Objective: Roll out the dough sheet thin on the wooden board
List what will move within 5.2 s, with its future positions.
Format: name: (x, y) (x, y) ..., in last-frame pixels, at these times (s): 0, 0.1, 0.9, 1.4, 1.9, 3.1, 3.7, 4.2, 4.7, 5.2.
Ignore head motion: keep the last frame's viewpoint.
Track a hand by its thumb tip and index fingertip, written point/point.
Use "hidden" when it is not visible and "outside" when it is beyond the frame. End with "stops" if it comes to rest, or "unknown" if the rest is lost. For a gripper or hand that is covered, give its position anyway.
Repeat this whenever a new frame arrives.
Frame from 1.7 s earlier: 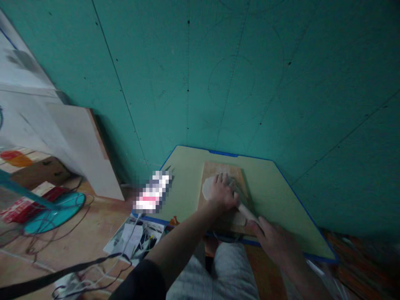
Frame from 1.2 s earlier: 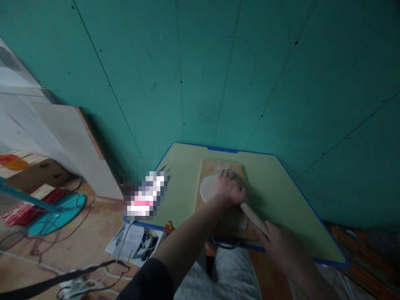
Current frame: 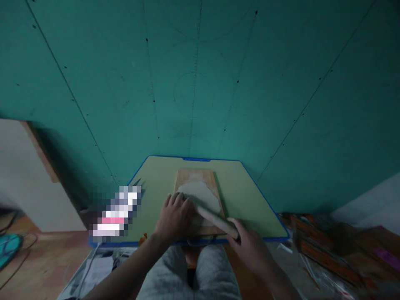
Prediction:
wooden rolling pin: (211, 217) (211, 218) (202, 196) (204, 188) (203, 194) (197, 184) (197, 186) (196, 198) (197, 201) (196, 185)
left hand: (189, 210)/(190, 203) (188, 211)/(188, 208) (193, 182)/(190, 179) (197, 171)/(193, 172) (195, 185)/(195, 182) (191, 168)/(186, 167) (190, 175)/(186, 178) (185, 201)/(181, 201) (191, 193)/(185, 188) (192, 171)/(187, 171)
right hand: (231, 234)/(226, 220) (230, 234)/(226, 218) (212, 194)/(215, 186) (213, 180)/(214, 177) unknown

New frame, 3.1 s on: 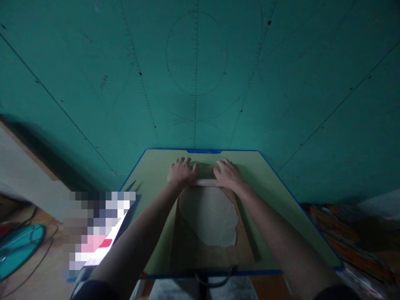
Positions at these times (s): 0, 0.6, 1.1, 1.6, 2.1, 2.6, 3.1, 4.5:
wooden rolling pin: (205, 182) (206, 186) (204, 205) (206, 208) (204, 185) (204, 182) (207, 197) (207, 190)
left hand: (197, 163)/(191, 162) (196, 174)/(192, 176) (190, 210)/(186, 208) (198, 200)/(190, 191) (198, 168)/(193, 167) (198, 169)/(192, 169) (195, 202)/(193, 197) (200, 170)/(196, 170)
right hand: (215, 168)/(215, 165) (214, 178)/(214, 171) (215, 213)/(216, 199) (212, 208)/(215, 193) (211, 173)/(213, 171) (212, 173)/(212, 171) (222, 204)/(218, 189) (218, 170)/(217, 172)

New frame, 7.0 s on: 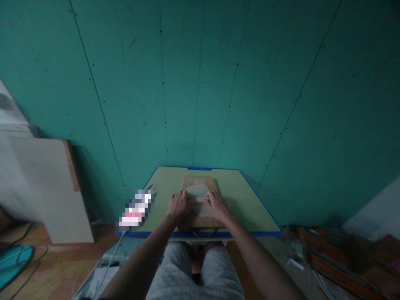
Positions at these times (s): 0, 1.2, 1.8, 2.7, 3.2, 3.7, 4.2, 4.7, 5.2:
wooden rolling pin: (198, 200) (199, 191) (199, 190) (198, 200) (198, 199) (201, 192) (201, 188) (198, 194) (198, 205)
left hand: (190, 198)/(187, 197) (193, 182)/(188, 182) (192, 182)/(190, 182) (195, 208)/(187, 199) (197, 199)/(189, 191) (195, 182)/(190, 177) (194, 180)/(191, 181) (189, 188)/(186, 190) (187, 197)/(185, 198)
right hand: (206, 200)/(206, 199) (206, 182)/(206, 183) (204, 183)/(205, 184) (205, 207)/(207, 198) (203, 195)/(206, 193) (207, 183)/(207, 184) (207, 181)/(208, 181) (208, 188)/(208, 190) (209, 196)/(208, 200)

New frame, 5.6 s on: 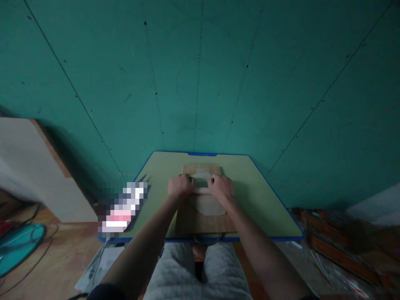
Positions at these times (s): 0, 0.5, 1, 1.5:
wooden rolling pin: (201, 191) (202, 182) (203, 176) (202, 177)
left hand: (192, 178)/(187, 181) (193, 168)/(189, 172) (194, 160)/(191, 164) (194, 164)/(190, 163)
right hand: (211, 179)/(211, 182) (211, 169)/(211, 172) (210, 162)/(211, 165) (209, 167)/(209, 164)

